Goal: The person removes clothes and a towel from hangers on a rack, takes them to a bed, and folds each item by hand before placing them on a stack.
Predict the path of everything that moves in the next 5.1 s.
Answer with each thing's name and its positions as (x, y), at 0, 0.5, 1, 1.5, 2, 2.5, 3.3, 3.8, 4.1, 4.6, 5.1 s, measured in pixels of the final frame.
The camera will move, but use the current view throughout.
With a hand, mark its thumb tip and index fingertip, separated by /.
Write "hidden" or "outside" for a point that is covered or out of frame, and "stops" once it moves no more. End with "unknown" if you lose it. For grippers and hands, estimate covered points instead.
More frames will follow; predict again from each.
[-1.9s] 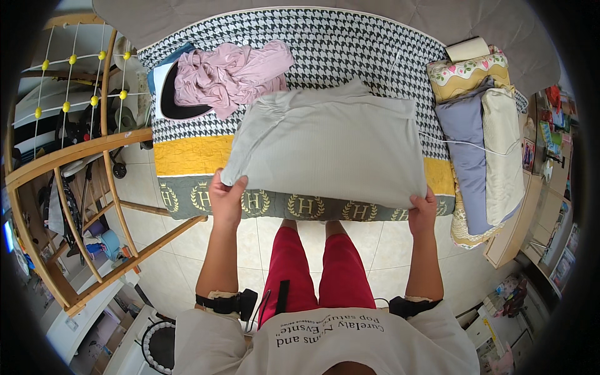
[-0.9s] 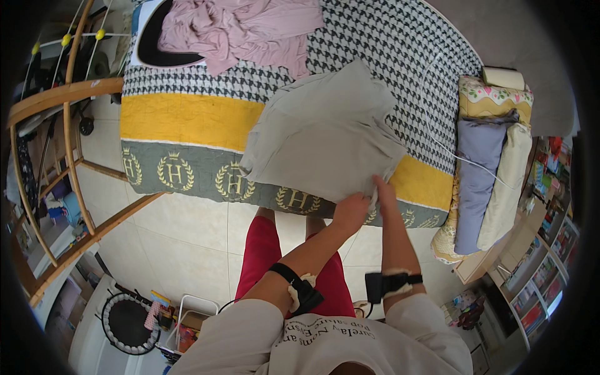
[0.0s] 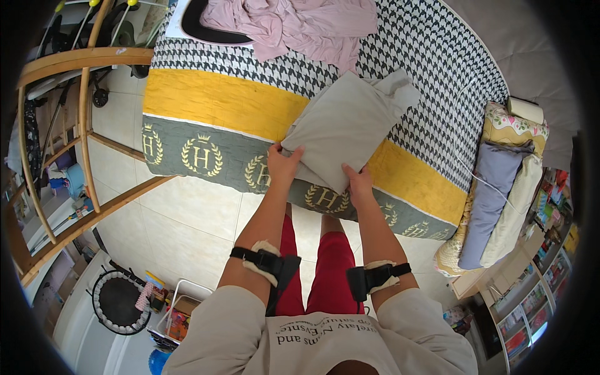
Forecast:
light gray shirt: (345, 127) (444, 121) (420, 156) stops
left hand: (300, 148)/(282, 143) (425, 104)/(421, 97) (314, 213)/(311, 204) (183, 274)/(183, 268) (112, 289)/(112, 286) (35, 267)/(34, 263) unknown
right hand: (345, 164)/(352, 158) (475, 151)/(474, 133) (399, 224)/(408, 213) (189, 164)/(188, 149) (39, 292)/(36, 289) unknown

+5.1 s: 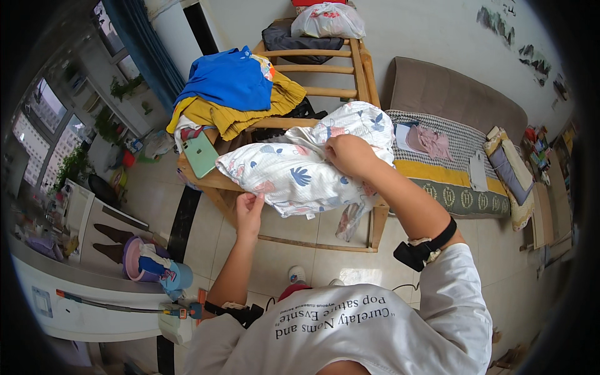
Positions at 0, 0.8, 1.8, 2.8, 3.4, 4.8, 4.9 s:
white rabbit-print hooded jacket: (309, 167) (296, 178) (304, 189) (333, 178) (345, 191) (342, 221) (341, 221)
left hand: (260, 195)/(257, 194) (268, 227)/(264, 192) (273, 257)/(273, 221) (279, 267)/(284, 240) (277, 253)/(289, 234) (272, 111)/(269, 109) (274, 111)/(272, 109)
right hand: (327, 157)/(333, 154) (333, 143)/(329, 143) (351, 149)/(359, 153) (408, 83)/(408, 86) (397, 191)/(396, 181) (427, 207)/(395, 214) (420, 215)/(390, 216)

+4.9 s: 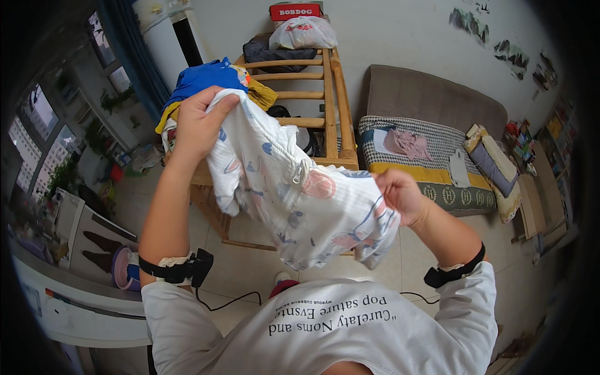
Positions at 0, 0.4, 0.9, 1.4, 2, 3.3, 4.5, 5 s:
white rabbit-print hooded jacket: (300, 192) (291, 180) (300, 155) (303, 166) (324, 163) (290, 157) (297, 163) (298, 156)
left hand: (238, 98)/(237, 99) (263, 90)/(259, 90) (250, 70)/(258, 77) (244, 97)/(244, 97) (247, 125)/(245, 128) (258, 112)/(254, 94) (292, 131)/(284, 125) (241, 143)/(235, 130)
right hand: (374, 183)/(344, 185) (335, 237)/(313, 225) (279, 208)/(273, 196) (380, 136)/(381, 139) (409, 103)/(417, 103) (357, 125)/(376, 115) (312, 143)/(316, 139) (396, 131)/(397, 124)

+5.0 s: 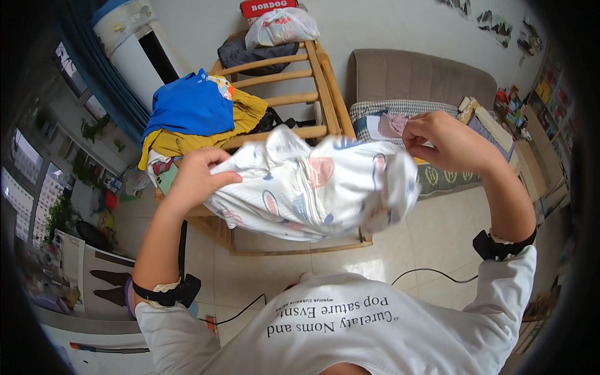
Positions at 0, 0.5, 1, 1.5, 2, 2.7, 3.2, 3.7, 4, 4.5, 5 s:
white rabbit-print hooded jacket: (309, 187) (331, 164) (324, 175) (327, 169) (337, 158) (306, 164) (299, 170) (299, 171) (303, 168) (304, 168) (314, 167)
left hand: (238, 178)/(228, 163) (224, 146)/(218, 144) (216, 147)/(215, 145) (208, 135)/(205, 134) (200, 125)/(188, 125) (230, 144)/(224, 128) (242, 210)/(221, 203) (156, 189)/(152, 177) (257, 68)/(250, 69) (275, 151)/(269, 126) (253, 152)/(258, 133)
right hand: (418, 147)/(418, 138) (440, 84)/(441, 86) (414, 99)/(422, 97) (420, 98)/(421, 94) (455, 76)/(455, 70) (348, 113)/(353, 94) (303, 162)/(301, 132) (299, 162)/(297, 133) (294, 165)/(288, 141) (310, 140)/(308, 129) (332, 126)/(334, 120)

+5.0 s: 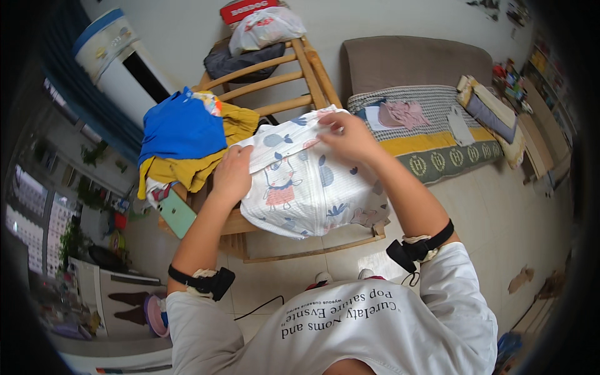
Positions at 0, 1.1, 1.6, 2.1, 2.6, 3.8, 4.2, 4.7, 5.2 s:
white rabbit-print hooded jacket: (314, 176) (325, 171) (316, 177) (313, 176) (314, 179) (306, 152) (307, 153) (303, 140) (309, 112)
left hand: (249, 168)/(252, 148) (253, 116)/(272, 114) (290, 175)/(271, 147) (266, 149)/(254, 132) (239, 232)/(235, 219) (247, 159)/(247, 162) (256, 168)/(249, 169) (242, 131)/(240, 134) (241, 95)/(238, 99)
right hand: (328, 132)/(330, 125) (353, 126)/(345, 116) (353, 139)/(343, 132) (368, 137)/(369, 130) (398, 182)/(395, 171) (358, 118)/(352, 131) (360, 132)/(359, 138) (359, 111)/(354, 111) (365, 84)/(360, 82)

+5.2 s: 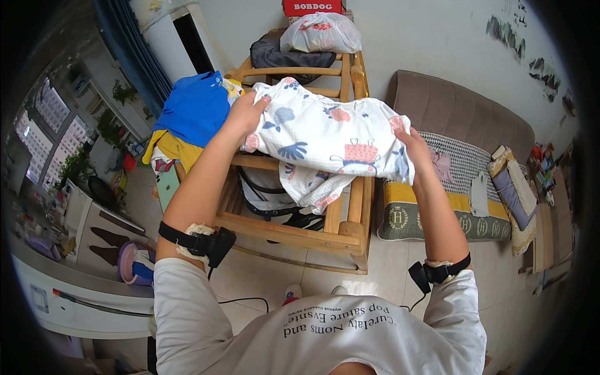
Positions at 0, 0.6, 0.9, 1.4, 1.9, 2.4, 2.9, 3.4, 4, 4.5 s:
white rabbit-print hooded jacket: (328, 136) (319, 178) (318, 178) (321, 164) (318, 164) (318, 166) (326, 165) (324, 155) (324, 164) (323, 165)
left hand: (264, 98)/(261, 99) (262, 141)/(263, 138) (273, 148)/(271, 148) (273, 135)/(273, 120) (275, 138)/(275, 127) (273, 130)/(267, 113) (340, 91)/(339, 102) (335, 76)/(345, 60) (323, 122)/(326, 110) (321, 132)/(323, 124)
right hand: (394, 128)/(390, 124) (378, 184)/(383, 166) (370, 144)/(366, 159) (377, 117)/(379, 118) (356, 125)/(360, 136) (363, 109)/(354, 116) (364, 115)/(359, 106) (362, 89)/(359, 91) (371, 72)/(372, 65) (372, 80)/(374, 79)

